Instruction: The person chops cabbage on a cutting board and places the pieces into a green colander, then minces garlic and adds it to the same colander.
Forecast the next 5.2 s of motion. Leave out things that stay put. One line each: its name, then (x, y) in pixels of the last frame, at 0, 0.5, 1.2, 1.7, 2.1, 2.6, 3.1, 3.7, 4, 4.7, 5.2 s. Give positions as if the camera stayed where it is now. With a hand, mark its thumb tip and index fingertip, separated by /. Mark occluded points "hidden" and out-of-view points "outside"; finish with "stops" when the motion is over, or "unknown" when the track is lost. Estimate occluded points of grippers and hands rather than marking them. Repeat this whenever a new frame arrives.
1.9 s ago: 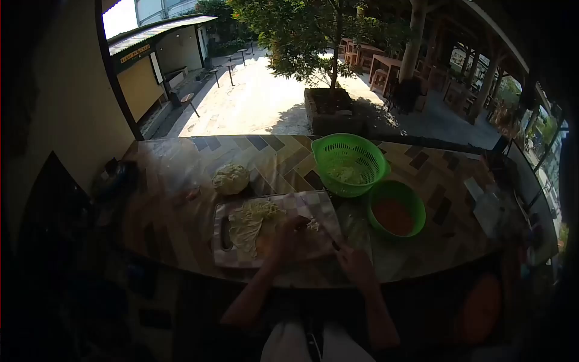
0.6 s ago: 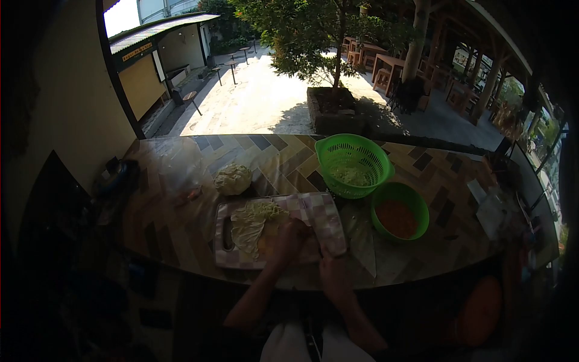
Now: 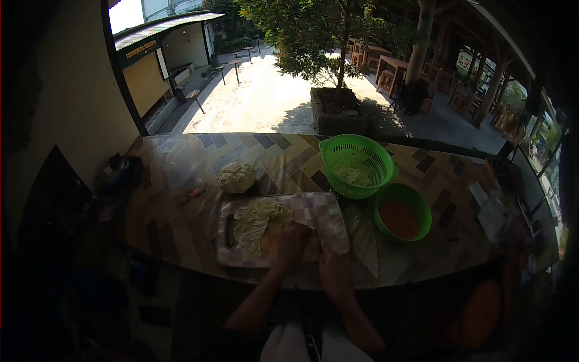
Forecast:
right hand: (319, 256)/(323, 241) (320, 259)/(323, 242) (318, 253)/(321, 237) (321, 251)/(323, 235) (323, 256)/(325, 240) (329, 251)/(330, 236) (329, 251)/(331, 234) (328, 257)/(329, 243) (330, 243)/(331, 229) (325, 252)/(327, 238) (331, 249)/(335, 236)

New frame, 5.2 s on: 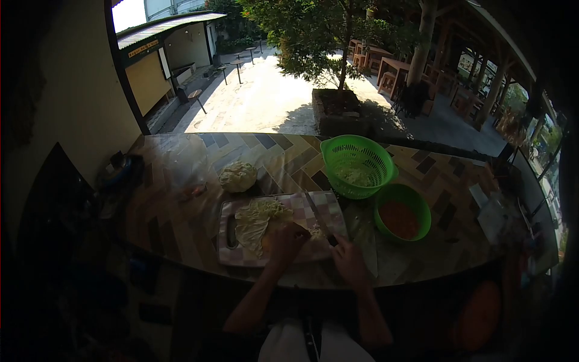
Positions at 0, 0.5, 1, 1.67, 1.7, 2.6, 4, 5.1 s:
black-handled kitchen knife: (321, 223) (330, 230) (305, 228) (314, 225) (314, 225) (316, 226) (317, 227) (308, 232)
folded piece of cabbage leaf: hidden (279, 211) (274, 208) (272, 209) (271, 210) (286, 209) (295, 234) (294, 233)
left hand: (307, 236)/(307, 233) (299, 234)/(300, 228) (278, 219)/(285, 206) (278, 209)/(280, 205) (278, 207)/(279, 203) (292, 208)/(293, 203) (292, 245)/(300, 235) (292, 241)/(294, 232)
right hand: (331, 248)/(335, 236) (336, 253)/(340, 241) (314, 257)/(320, 244) (321, 254)/(327, 243) (321, 254)/(327, 244) (324, 256)/(329, 245) (323, 255)/(328, 244) (319, 261)/(323, 249)

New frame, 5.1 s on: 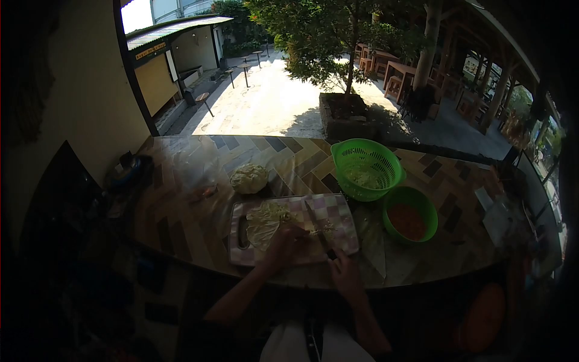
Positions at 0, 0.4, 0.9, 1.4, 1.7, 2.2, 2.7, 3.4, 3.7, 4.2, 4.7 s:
left hand: (303, 242)/(305, 233) (306, 242)/(312, 232) (310, 248)/(312, 243) (314, 250)/(315, 246) (313, 249)/(314, 244) (310, 248)/(312, 243) (310, 250)/(312, 244) (307, 248)/(310, 243) (307, 249)/(313, 242) (307, 248)/(311, 243) (302, 246)/(306, 242)
right hand: (329, 262)/(333, 250) (330, 262)/(335, 251) (327, 266)/(332, 255) (330, 267)/(334, 254) (327, 273)/(332, 258) (328, 262)/(331, 255) (326, 262)/(329, 256) (325, 269)/(329, 257) (321, 263)/(325, 250) (322, 269)/(326, 257) (321, 267)/(326, 257)

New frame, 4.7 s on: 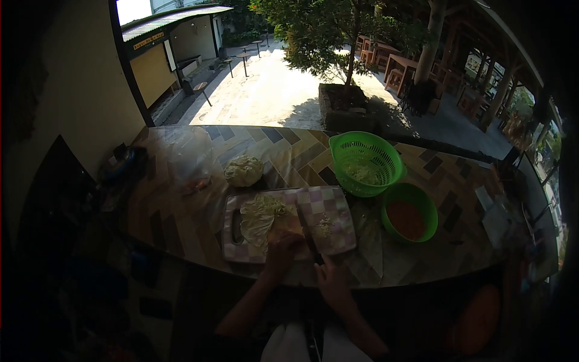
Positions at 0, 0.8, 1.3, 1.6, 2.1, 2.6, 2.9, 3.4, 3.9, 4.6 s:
right hand: (316, 266)/(321, 255) (311, 271)/(319, 255) (312, 269)/(319, 252) (311, 256)/(315, 246) (307, 259)/(315, 247) (306, 263)/(315, 250) (309, 263)/(316, 252) (309, 261)/(316, 249) (307, 265)/(315, 253) (302, 268)/(311, 254)

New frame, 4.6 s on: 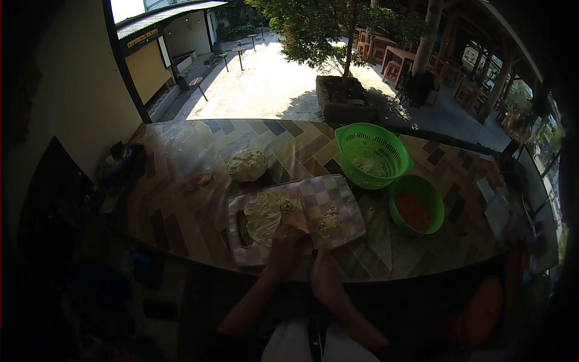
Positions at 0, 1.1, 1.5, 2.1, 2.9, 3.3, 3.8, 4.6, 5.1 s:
left hand: (305, 241)/(306, 235) (301, 239)/(302, 235) (301, 240)/(304, 235) (301, 240)/(302, 234) (300, 238)/(303, 233) (300, 238)/(303, 234) (299, 240)/(302, 235) (300, 239)/(303, 236) (300, 234)/(294, 230)

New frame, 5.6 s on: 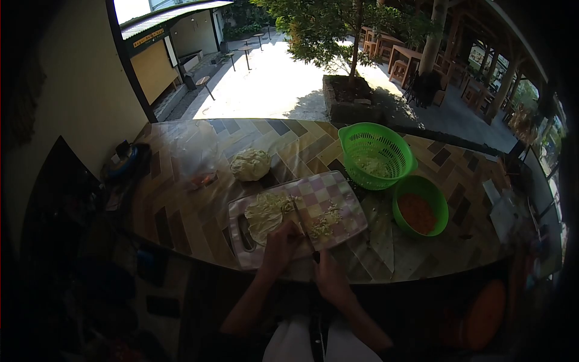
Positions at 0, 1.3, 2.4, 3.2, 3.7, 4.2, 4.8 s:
black-handled kitchen knife: (305, 231) (331, 217) (328, 216) (323, 216) (325, 215) (336, 210) (335, 210)
folded piece of cabbage leaf: (299, 231) (318, 221) (319, 220) (317, 220) (319, 219) (325, 214) (325, 213)
left hand: (301, 237)/(296, 232) (324, 228)/(324, 220) (324, 232)/(326, 228) (320, 230)/(322, 226) (327, 230)/(328, 225) (330, 221)/(331, 216) (328, 229)/(330, 223)
right hand: (314, 263)/(321, 250) (342, 242)/(345, 237) (338, 243)/(342, 238) (327, 246)/(333, 240) (332, 242)/(339, 236) (349, 232)/(353, 230) (346, 237)/(350, 236)

